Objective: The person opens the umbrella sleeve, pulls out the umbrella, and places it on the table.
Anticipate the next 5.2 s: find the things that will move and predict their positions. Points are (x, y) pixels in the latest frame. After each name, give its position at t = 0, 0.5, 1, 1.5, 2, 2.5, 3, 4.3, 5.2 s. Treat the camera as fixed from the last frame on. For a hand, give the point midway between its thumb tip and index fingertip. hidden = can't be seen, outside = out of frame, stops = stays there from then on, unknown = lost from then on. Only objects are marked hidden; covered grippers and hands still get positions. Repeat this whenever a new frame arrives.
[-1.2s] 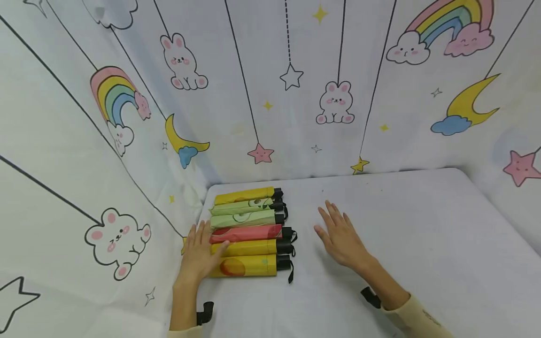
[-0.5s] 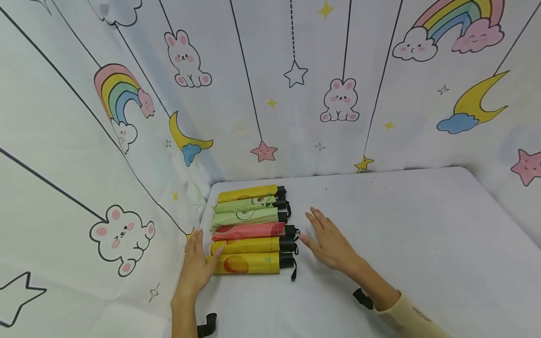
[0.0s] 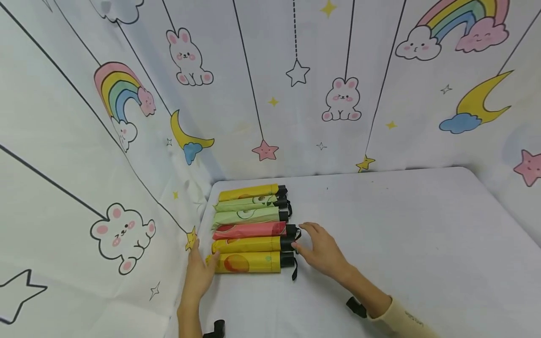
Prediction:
left hand: (207, 247) (207, 252) (204, 257) stops
right hand: (298, 236) (292, 253) (291, 258) (290, 261) (290, 262) (287, 258) (288, 256) (293, 257) (304, 259)

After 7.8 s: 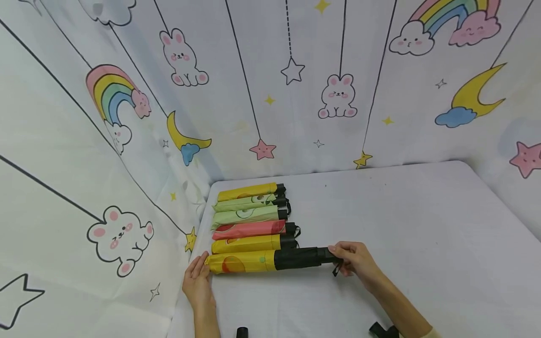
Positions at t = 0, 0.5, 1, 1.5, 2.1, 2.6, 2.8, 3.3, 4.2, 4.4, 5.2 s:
black folded umbrella with yellow tip: (303, 257) (305, 257) (310, 256) (317, 256) (322, 258) (329, 260) (332, 262) (336, 267) (338, 268) (338, 266) (333, 261)
left hand: (203, 260) (202, 261) (201, 261) (200, 262) (199, 262) (199, 262) (199, 263) (199, 263) (202, 262) (202, 261) (194, 245)
right hand: (333, 255) (340, 255) (349, 255) (358, 255) (368, 257) (377, 259) (381, 260) (384, 264) (376, 261) (376, 261) (370, 244)

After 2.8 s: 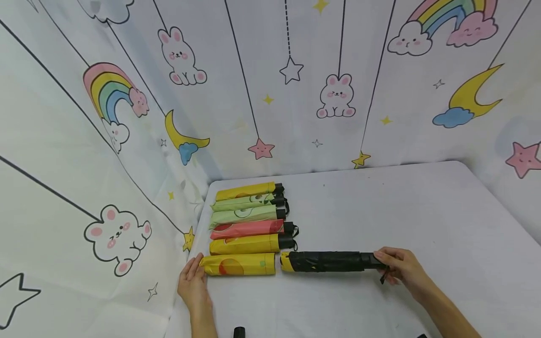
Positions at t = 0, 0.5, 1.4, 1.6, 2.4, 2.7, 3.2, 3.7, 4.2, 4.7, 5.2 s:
left hand: (197, 262) (197, 262) (200, 262) (200, 260) (192, 245) (199, 241) (202, 238) (204, 240) stops
right hand: (379, 260) (382, 263) (374, 261) (374, 260) (367, 244) (354, 231) (328, 231) (310, 229) (296, 237) (292, 242) (291, 243)

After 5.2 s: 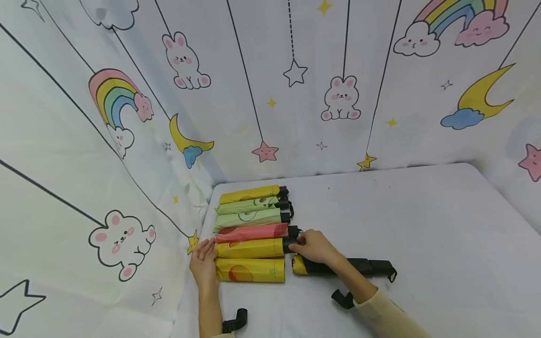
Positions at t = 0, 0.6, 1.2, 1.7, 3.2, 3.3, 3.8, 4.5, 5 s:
right hand: (295, 247) (296, 244) (294, 241) (289, 239) (292, 240) (293, 240) (297, 240) (304, 240) (310, 239)

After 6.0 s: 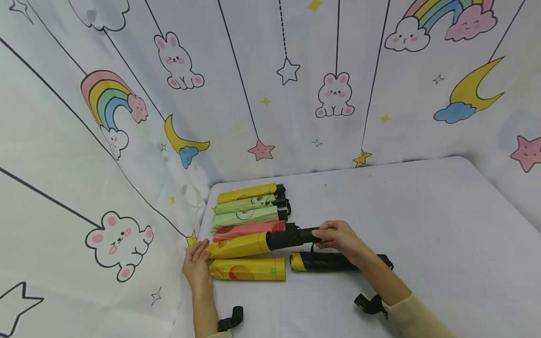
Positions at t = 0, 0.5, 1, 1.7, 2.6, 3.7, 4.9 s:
black folded umbrella with yellow tip and streak: (292, 238) (294, 239) (296, 238) (300, 238) (308, 237) (325, 240) (335, 242)
right hand: (317, 235) (322, 236) (327, 236) (337, 235) (353, 236) (375, 241) (381, 242)

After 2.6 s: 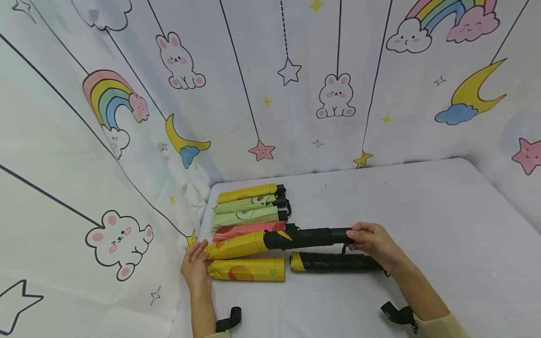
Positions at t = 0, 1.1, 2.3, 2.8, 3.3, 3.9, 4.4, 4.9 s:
black folded umbrella with yellow tip and streak: (308, 238) (325, 241) (335, 243) stops
right hand: (353, 237) (375, 242) (381, 244) (379, 237) (379, 241) (375, 233) (355, 225) (333, 225)

